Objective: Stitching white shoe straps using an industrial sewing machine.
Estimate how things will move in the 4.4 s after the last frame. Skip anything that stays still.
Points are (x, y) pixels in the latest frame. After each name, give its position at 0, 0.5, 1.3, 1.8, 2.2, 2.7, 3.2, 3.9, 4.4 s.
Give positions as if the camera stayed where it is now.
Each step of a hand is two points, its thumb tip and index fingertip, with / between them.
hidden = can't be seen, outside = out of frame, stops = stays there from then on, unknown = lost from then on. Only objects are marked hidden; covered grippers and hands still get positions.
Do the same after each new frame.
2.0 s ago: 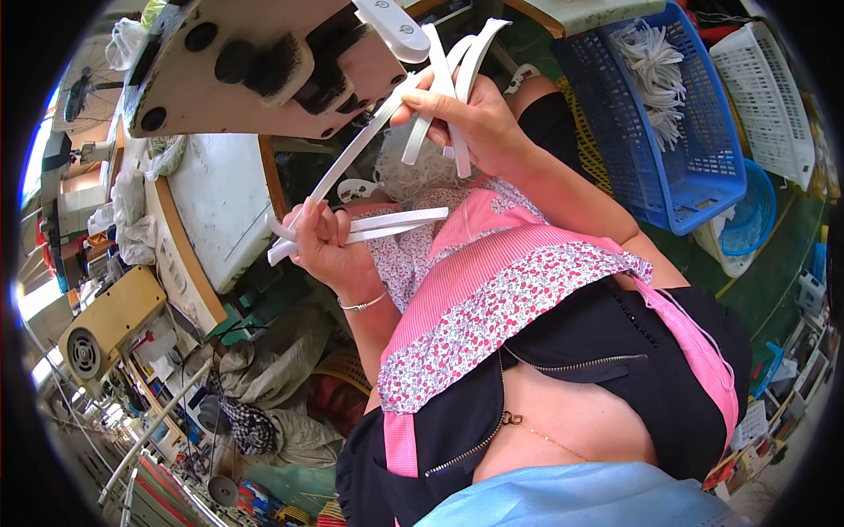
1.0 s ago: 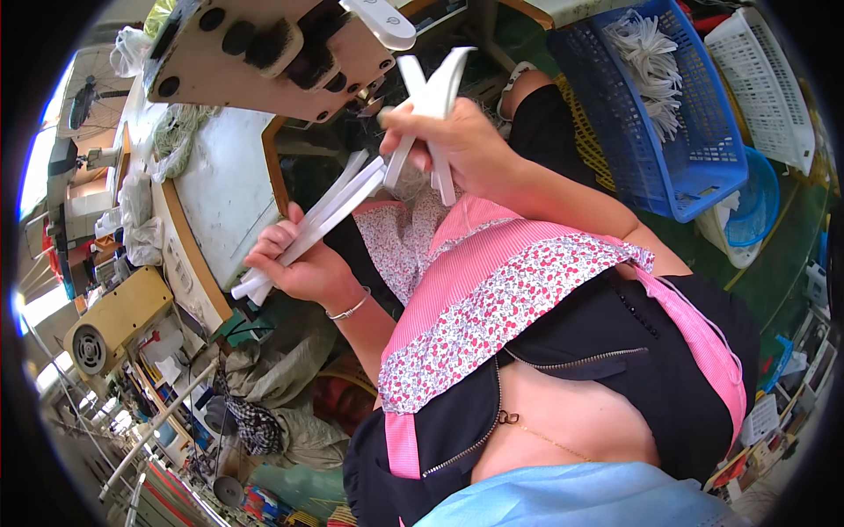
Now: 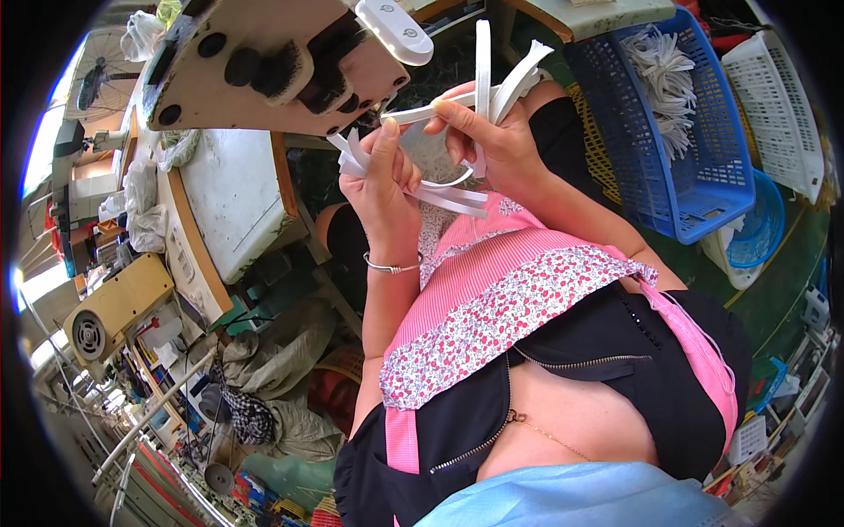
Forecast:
bunch of white shoe straps: (393, 182) (380, 174) (347, 214) (372, 184) (384, 178) (363, 179) (351, 207) (339, 241) (340, 244)
small bunch of white shoe straps: (485, 99) (467, 81) (444, 81) (443, 85) (444, 82) (454, 80) (463, 85) (449, 101) (434, 114)
left hand: (386, 125)/(401, 127) (380, 124)/(392, 125) (314, 181)/(331, 177) (317, 161)/(329, 126) (375, 131)/(379, 131) (370, 133)/(372, 141) (334, 162)/(342, 167) (295, 213)/(316, 216) (272, 252)/(296, 232)
right hand: (450, 109)/(440, 105) (427, 89)/(419, 94) (408, 108)/(401, 111) (400, 115)/(395, 117) (399, 115)/(398, 122) (414, 106)/(409, 111) (417, 105)/(414, 106) (398, 118)/(399, 122) (383, 134)/(381, 136)

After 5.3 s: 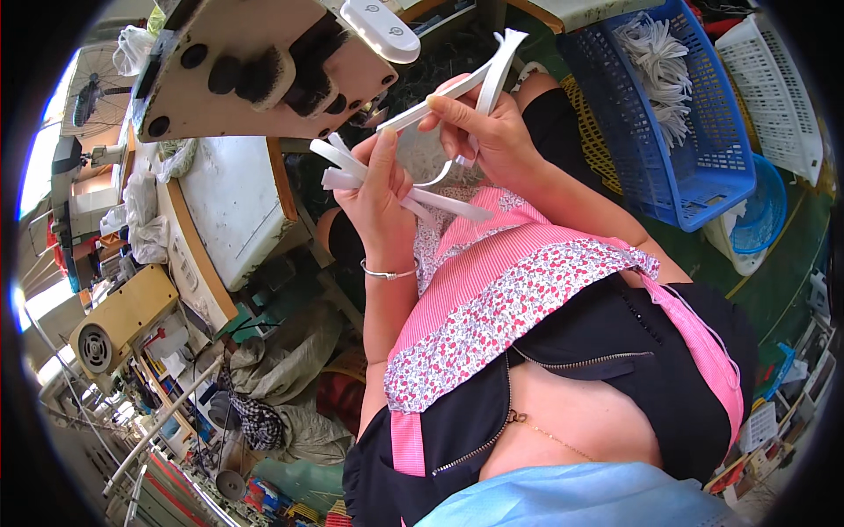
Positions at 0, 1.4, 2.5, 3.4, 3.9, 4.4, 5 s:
bunch of white shoe straps: (376, 184) (359, 204) (353, 193) (323, 239) (316, 244) (319, 244) (372, 192)
small bunch of white shoe straps: (485, 95) (453, 80) (450, 82) (445, 101) (440, 107) (443, 114) (454, 109)
left hand: (383, 136)/(391, 134) (306, 193)/(322, 162) (349, 153)/(357, 156) (257, 251)/(270, 226) (250, 265)/(275, 250) (233, 271)/(278, 267) (391, 151)/(394, 147)
right hand: (440, 101)/(432, 101) (404, 106)/(397, 112) (401, 112)/(397, 114) (393, 116)/(397, 120) (385, 124)/(389, 128) (388, 137)/(390, 146) (462, 61)/(429, 91)

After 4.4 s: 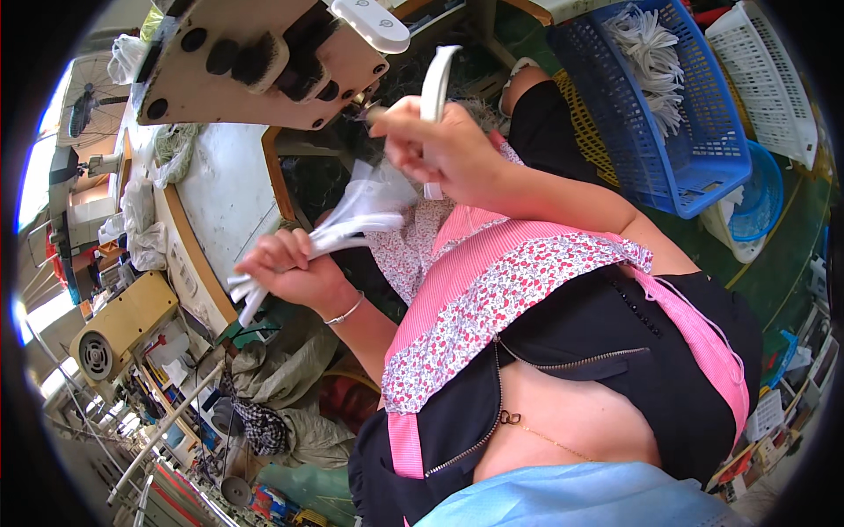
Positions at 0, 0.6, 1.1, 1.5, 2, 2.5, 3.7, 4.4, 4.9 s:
bunch of white shoe straps: (314, 242) (365, 188) (360, 170) (354, 168) (347, 166) (349, 166) (329, 207) (347, 169) (345, 184)
small bunch of white shoe straps: (433, 108) (443, 103) (463, 101) (461, 104) (462, 114) (466, 111) (435, 79) stops
left hand: (230, 272)/(274, 267) (382, 147)/(385, 144) (368, 122)/(378, 122) (364, 125)/(371, 130) (363, 126)/(365, 130) (362, 126)/(363, 129) (318, 168)/(330, 169) (369, 126)/(369, 129) (350, 143)/(365, 145)
right hand: (379, 132)/(381, 141) (449, 55)/(417, 86) (421, 109)/(415, 105) (417, 116)/(412, 108) (409, 131)/(409, 122) (412, 123)/(410, 117) (394, 94)/(382, 101) (391, 102)/(384, 105) (393, 102)/(387, 105)

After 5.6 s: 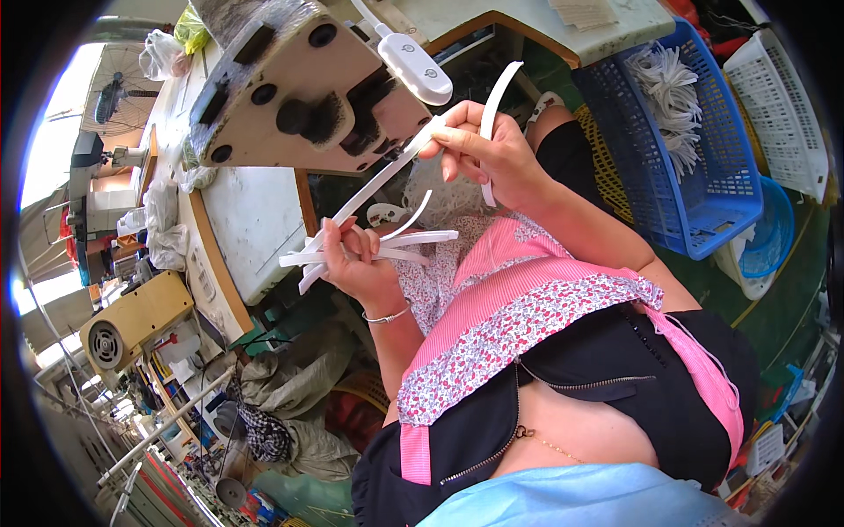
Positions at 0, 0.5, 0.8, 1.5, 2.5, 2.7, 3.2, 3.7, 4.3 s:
bunch of white shoe straps: (356, 250) (347, 266) (359, 249) (395, 201) (358, 237) (349, 247) (383, 206) (373, 214) (360, 230)
small bunch of white shoe straps: (487, 129) (465, 130) (501, 161) (485, 131) (428, 130) (420, 139) (413, 145) (407, 152) (400, 159)
left hand: (321, 224)/(349, 220) (285, 266)/(307, 252) (327, 222)/(357, 213) (418, 162)/(423, 161) (360, 197)/(367, 196) (339, 209)/(349, 211) (402, 166)/(405, 169) (383, 174)/(390, 176) (356, 192)/(365, 196)
right hand: (446, 132)/(444, 130) (413, 160)/(415, 163) (489, 106)/(477, 143) (454, 147)/(448, 142) (435, 136)/(424, 137) (429, 144)/(420, 145) (423, 149)/(415, 147) (426, 148)/(420, 144) (450, 129)/(443, 126)

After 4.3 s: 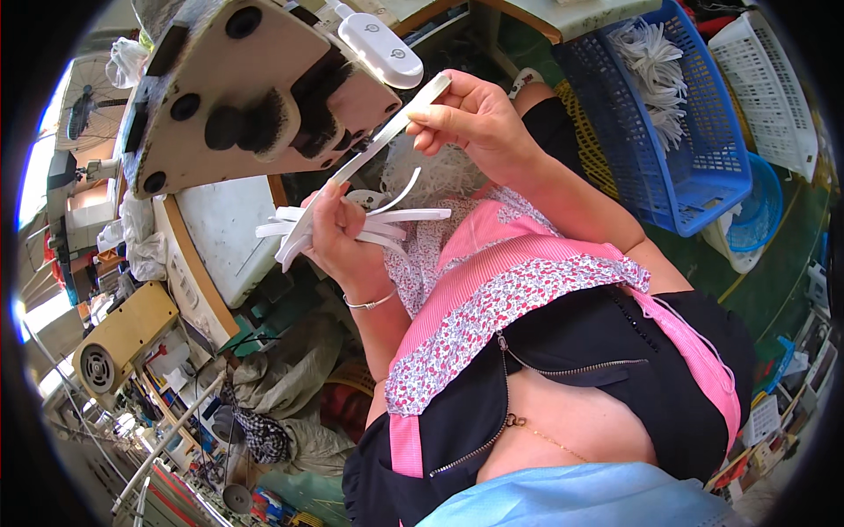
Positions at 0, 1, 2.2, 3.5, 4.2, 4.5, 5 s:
bunch of white shoe straps: (336, 224) (336, 265) (225, 225) (225, 225) (212, 222) (223, 239) (223, 239)
small bunch of white shoe straps: (372, 148) (319, 217) hidden hidden hidden hidden hidden
wide sheet of joined white straps: hidden hidden outside (587, 1) (486, 126) (451, 141) (435, 152)
left hand: (328, 185)/(338, 189) (274, 266)/(292, 248) (241, 207)/(235, 197) (556, 395)/(586, 388) (221, 233)/(210, 234) (304, 182)/(316, 178) (394, 155)/(404, 155)
right hand: (424, 112)/(417, 109) (375, 157)/(376, 161) outside (615, 22)/(594, 3) (506, 116)/(488, 109) (482, 179)/(461, 165) (443, 158)/(429, 148)

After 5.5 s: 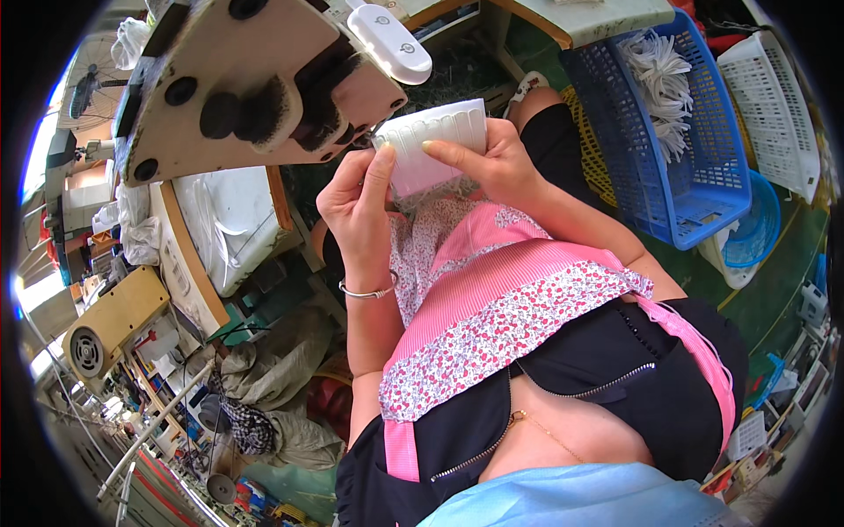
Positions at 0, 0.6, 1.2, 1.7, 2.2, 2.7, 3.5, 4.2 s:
wide sheet of joined white straps: (430, 148) (423, 146) (413, 149) (405, 150) (403, 151) (406, 156) (386, 165) (373, 175)
left hand: (385, 153)/(394, 161) (372, 157)/(380, 162) (371, 154)/(370, 163) (368, 157)/(365, 166) (370, 153)/(370, 165) (368, 156)/(369, 166) (360, 157)/(359, 158) (351, 157)/(347, 149)
right hand: (435, 150)/(422, 139) (423, 154)/(408, 141) (415, 158)/(401, 141) (405, 158)/(395, 147) (402, 143)/(397, 141) (400, 148)/(398, 141) (394, 153)/(390, 152) (387, 161)/(386, 164)

